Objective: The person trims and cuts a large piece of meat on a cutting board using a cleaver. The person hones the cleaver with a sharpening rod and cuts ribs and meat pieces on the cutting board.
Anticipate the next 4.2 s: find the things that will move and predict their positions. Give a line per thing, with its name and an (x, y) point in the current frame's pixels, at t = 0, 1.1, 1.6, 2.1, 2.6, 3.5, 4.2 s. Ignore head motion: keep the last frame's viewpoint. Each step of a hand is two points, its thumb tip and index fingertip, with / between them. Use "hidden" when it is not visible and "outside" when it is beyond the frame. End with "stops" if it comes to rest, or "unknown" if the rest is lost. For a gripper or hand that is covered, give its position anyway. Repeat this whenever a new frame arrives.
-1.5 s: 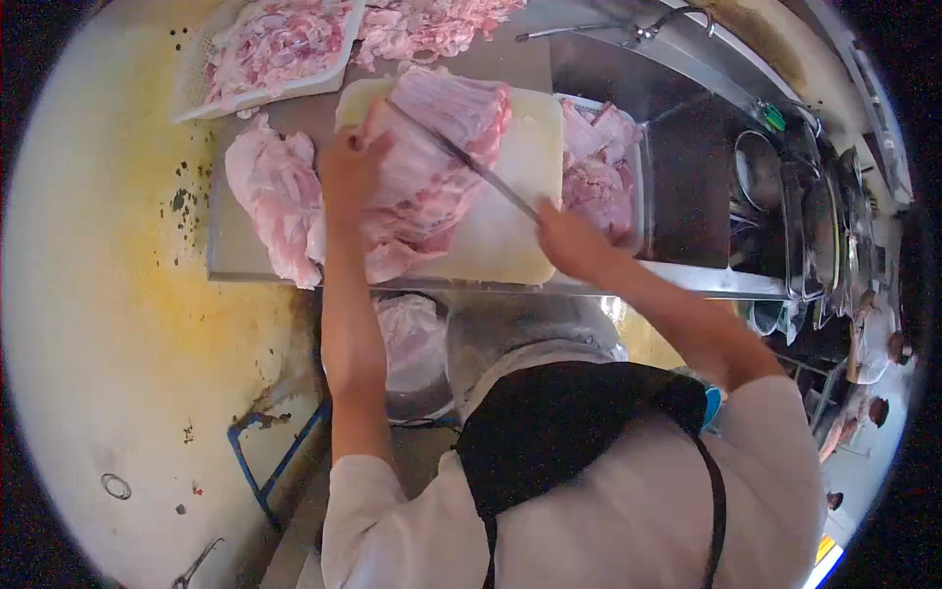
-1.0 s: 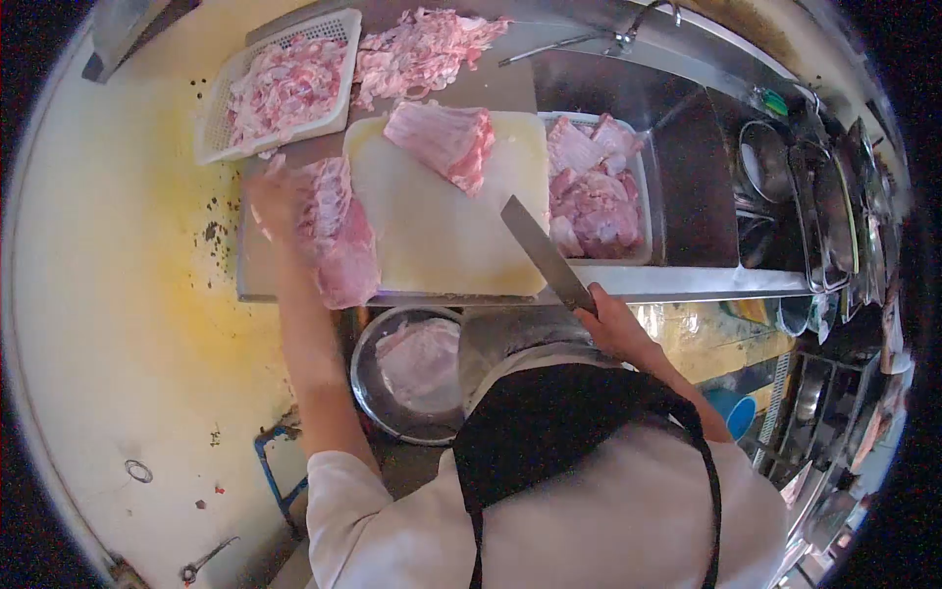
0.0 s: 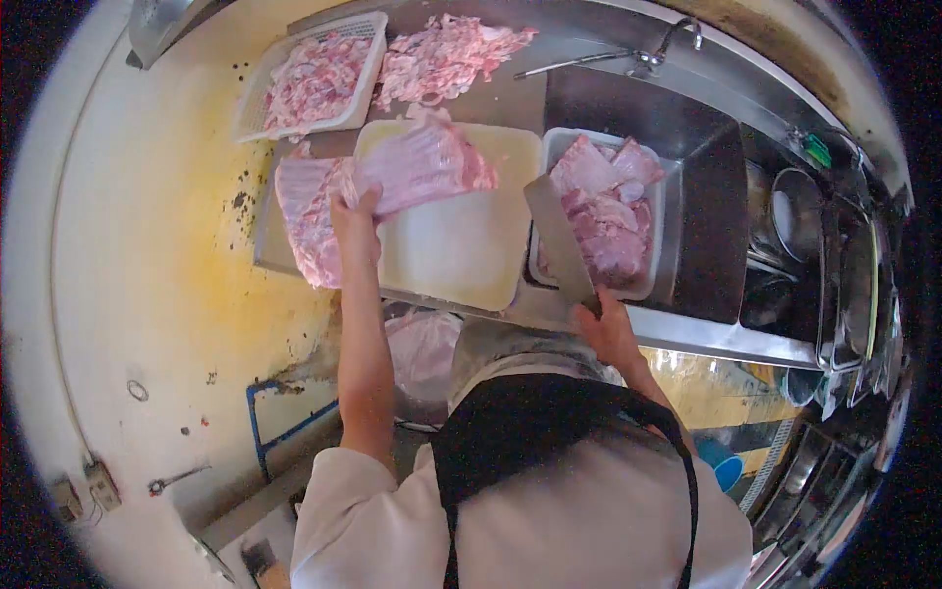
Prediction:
steel cleaver: (559, 240) (417, 154) (431, 165) (495, 277) (512, 282) (525, 277) (552, 245)
small pork rib section: (424, 165) (397, 221) (403, 222) (430, 207) (409, 271) (446, 231) (617, 164)
left hand: (372, 184)/(359, 177) (437, 200)/(431, 168) (430, 201)/(429, 181) (424, 190)/(405, 169) (398, 259)/(400, 243) (448, 211)/(445, 177) (421, 202)/(436, 182)
right hand: (577, 311)/(586, 298) (430, 193)/(438, 166) (443, 219)/(458, 194) (518, 336)/(536, 326) (547, 336)/(556, 322) (559, 320)/(563, 301) (582, 310)/(588, 289)

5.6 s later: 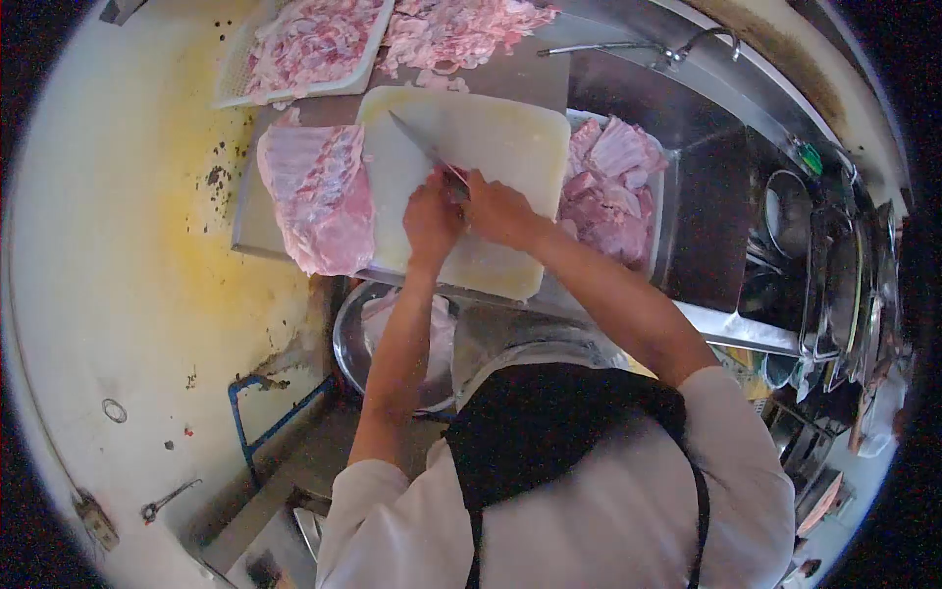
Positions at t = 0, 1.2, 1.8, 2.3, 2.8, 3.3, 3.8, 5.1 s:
steel cleaver: (427, 149) (568, 229) (517, 215) (463, 182) (476, 203) (559, 275) (566, 266) (539, 272)
small strip of pork: (455, 183) (470, 144) (468, 183) (465, 176) (475, 186) (475, 186) (476, 185) (498, 196)
left hand: (452, 201)/(441, 176) (461, 120)/(445, 125) (431, 187)/(433, 178) (432, 173)/(438, 157) (431, 169)/(426, 162) (480, 255)/(477, 248) (485, 196)/(466, 197) (475, 240)/(474, 225)
right hand: (473, 196)/(478, 182) (592, 296)/(602, 260) (545, 279)/(551, 259) (492, 239)/(504, 228) (514, 270)/(520, 244) (581, 342)/(589, 328) (594, 328)/(601, 312) (582, 326)/(591, 310)

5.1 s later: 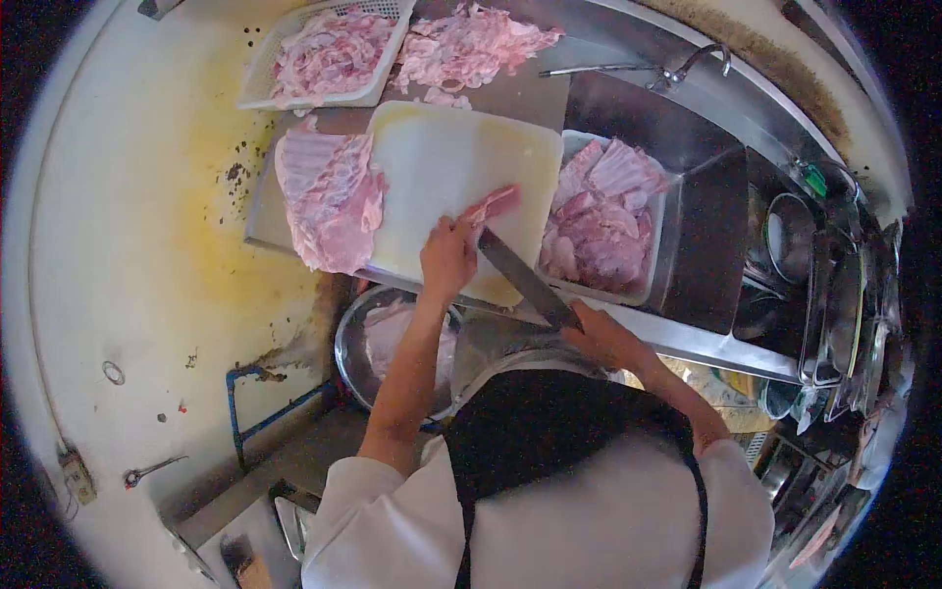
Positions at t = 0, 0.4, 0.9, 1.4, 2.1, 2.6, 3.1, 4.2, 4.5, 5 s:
steel cleaver: (523, 278) (575, 271) (619, 274) (652, 252) (579, 229) (520, 165) (513, 177) (510, 187) (513, 239) (511, 194)
small strip of pork: (490, 206) (491, 206) (491, 206) (503, 181) (517, 203) (506, 207) (500, 213) (486, 217) (502, 208) (499, 211)
left hand: (466, 247)/(466, 233) (411, 183)/(417, 180) (465, 185)/(463, 167) (511, 187)/(508, 168) (503, 205)/(505, 194) (502, 211)/(499, 208) (491, 221)/(491, 218) (486, 225)/(481, 219) (477, 217)/(475, 214) (459, 240)/(455, 238)
right hand: (561, 332)/(573, 319) (595, 334)/(602, 321) (627, 340)/(632, 331) (645, 311)/(647, 308) (591, 285)/(596, 274) (530, 219)/(539, 207) (529, 233)/(533, 226) (526, 238)/(526, 231) (543, 294)/(544, 284) (539, 278)/(547, 252)

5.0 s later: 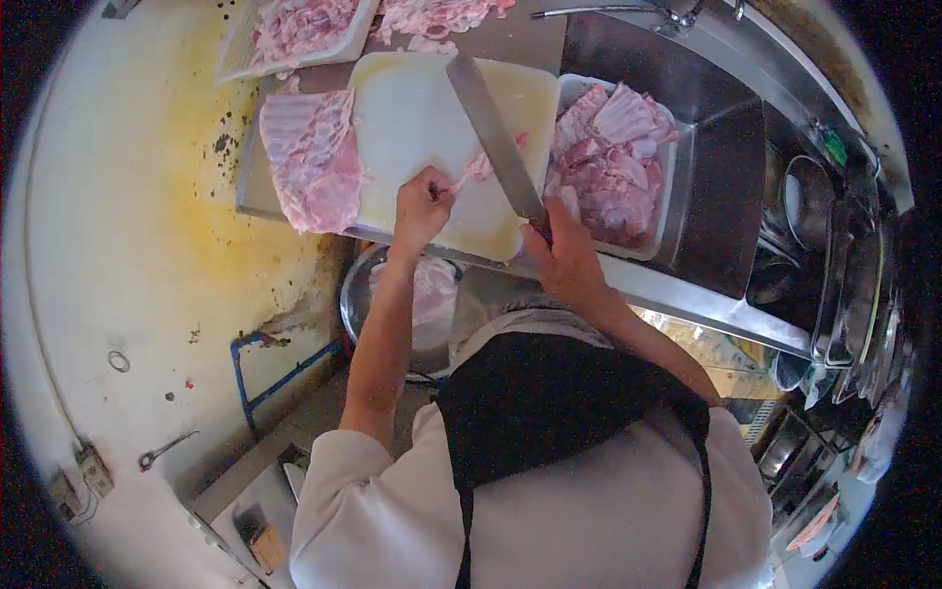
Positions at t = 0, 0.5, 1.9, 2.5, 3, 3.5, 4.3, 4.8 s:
steel cleaver: (495, 140) (551, 245) (561, 177) (542, 190) (543, 191) (528, 196) (497, 191) (503, 201)
small strip of pork: (489, 159) (489, 141) (502, 151) (477, 165) (441, 172) (449, 171) (452, 161) (454, 161)
left hand: (446, 192)/(442, 191) (412, 140)/(414, 147) (491, 162)/(482, 155) (473, 163)/(471, 166) (408, 178)/(411, 166) (428, 171)/(420, 166) (450, 177)/(449, 171) (456, 169)/(452, 165)
right hand: (529, 232)/(539, 203) (588, 306)/(599, 289) (574, 263)/(588, 241) (571, 259)/(584, 238) (569, 261)/(579, 236) (561, 266)/(570, 237) (524, 254)/(534, 232) (532, 260)/(541, 237)

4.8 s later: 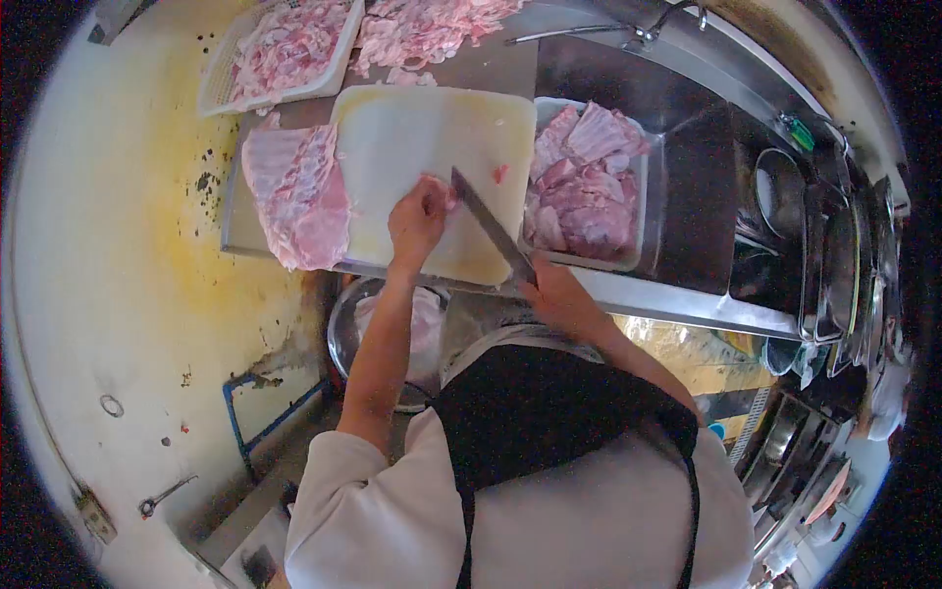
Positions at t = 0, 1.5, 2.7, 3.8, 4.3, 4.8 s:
steel cleaver: (492, 227) (623, 219) (529, 205) (541, 219) (593, 188) (435, 155)
large meaty pork rib slab: (297, 191) (297, 191) (286, 188) (324, 178) (437, 174) (421, 169)
left hand: (443, 198)/(439, 195) (414, 101)/(418, 79) (267, 187)/(260, 178) (250, 169)/(241, 151) (349, 205)/(326, 195) (408, 169)/(397, 142)
right hand: (524, 281)/(531, 259) (618, 281)/(617, 279) (547, 272)/(559, 249) (571, 280)/(575, 264) (607, 261)/(612, 255) (468, 208)/(480, 188)

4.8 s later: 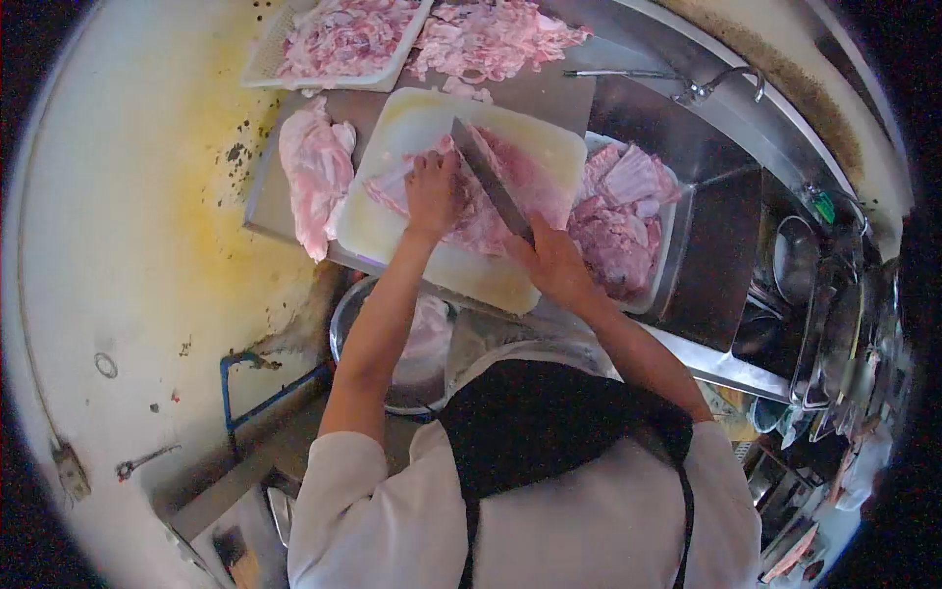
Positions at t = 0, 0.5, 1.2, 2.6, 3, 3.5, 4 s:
steel cleaver: (490, 180) (436, 115) (479, 178) (480, 167) (509, 232) (496, 244) (524, 249)
large meaty pork rib slab: (474, 191) (445, 177) (454, 182) (513, 195) (513, 195) (513, 195) (514, 203)
long pork rib section: hidden hidden hidden (420, 227) (419, 226) (408, 232) (398, 234)
left hand: (455, 185)/(448, 156) (462, 176)/(455, 151) (458, 196)/(458, 172) (372, 214)/(372, 198) (438, 219)/(440, 199) (469, 235)/(476, 219) (453, 234)/(456, 217)
right hand: (514, 239)/(527, 221) (460, 167)/(473, 150) (504, 231)/(519, 218) (505, 219)/(517, 206) (513, 299)/(528, 289) (499, 305)/(514, 300) (532, 317)/(547, 302)

